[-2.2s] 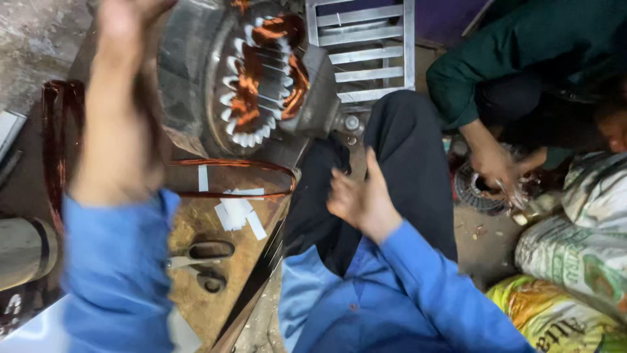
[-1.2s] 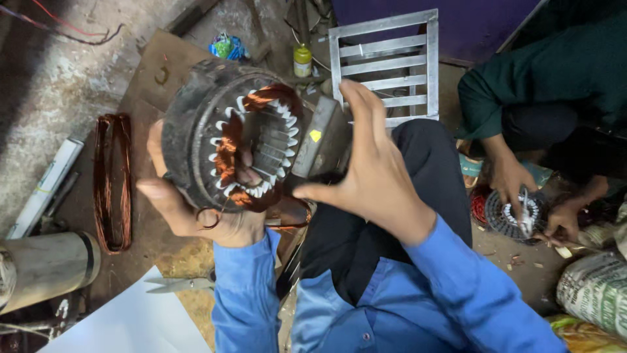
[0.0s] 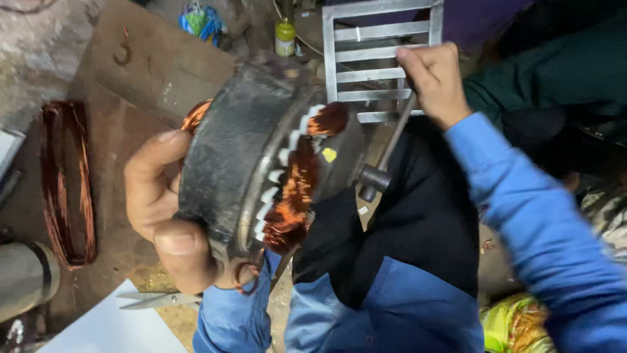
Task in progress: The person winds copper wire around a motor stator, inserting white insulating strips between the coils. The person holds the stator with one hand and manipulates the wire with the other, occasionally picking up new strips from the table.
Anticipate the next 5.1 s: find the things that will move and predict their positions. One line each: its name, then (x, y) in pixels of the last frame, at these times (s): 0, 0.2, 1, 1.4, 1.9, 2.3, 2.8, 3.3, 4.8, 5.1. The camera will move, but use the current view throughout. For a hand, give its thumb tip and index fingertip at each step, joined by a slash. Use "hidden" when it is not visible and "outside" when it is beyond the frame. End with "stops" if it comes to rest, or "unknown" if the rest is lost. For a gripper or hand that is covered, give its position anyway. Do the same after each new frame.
metal vise handle: (394, 142) (385, 162) (383, 167) stops
long copper wire coil: (254, 227) (254, 227) (254, 227) (192, 216) (216, 257) (394, 296) (462, 296) (487, 254) (451, 254) (457, 240)
left hand: (175, 234)/(188, 143) (180, 233)/(194, 140) (198, 129)/(186, 120) (231, 275)/(236, 265) (185, 279)/(210, 274) (288, 298)/(284, 340) (316, 279)/(298, 321) (259, 150)/(250, 126) (211, 146)/(220, 142) (220, 162)/(235, 143)
right hand: (389, 46)/(410, 81) (386, 85)/(381, 124) (381, 183)/(384, 189) (267, 237)/(264, 222) (323, 280)/(324, 270) (485, 334)/(481, 293) (400, 308)/(401, 299) (316, 213)/(324, 199) (311, 201)/(326, 195) (333, 209)/(350, 205)

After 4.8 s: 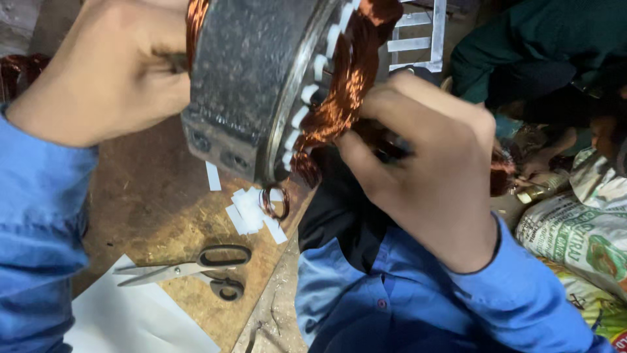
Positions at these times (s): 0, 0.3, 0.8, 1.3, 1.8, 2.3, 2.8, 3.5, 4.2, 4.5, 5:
long copper wire coil: (498, 169) (499, 157) (431, 135) (431, 135) (431, 135) (431, 135) (431, 135) (431, 135) (381, 135) (401, 122) (428, 103)
white insulating strip: hidden hidden hidden (322, 223) (358, 255) hidden hidden hidden hidden hidden hidden
white insulating strip: hidden hidden hidden hidden hidden hidden (212, 224) (350, 247) hidden hidden hidden
left hand: (210, 73)/(221, 68) (222, 91)/(238, 67) (202, 173)/(158, 146) (328, 223)/(327, 223) (339, 256)/(317, 239) (296, 176)/(258, 94) (213, 229)/(211, 214) (349, 259)/(332, 247) (234, 34)/(212, 4) (263, 59)/(246, 32) (193, 56)/(188, 38)
right hand: (340, 115)/(359, 102) (356, 138)/(378, 129) (290, 236)/(276, 213) (340, 233)/(335, 217) (378, 254)/(380, 237) (327, 178)/(357, 136) (292, 227)/(266, 202) (362, 245)/(363, 232) (379, 103)/(399, 87) (376, 91)/(391, 82) (419, 169)/(434, 147)

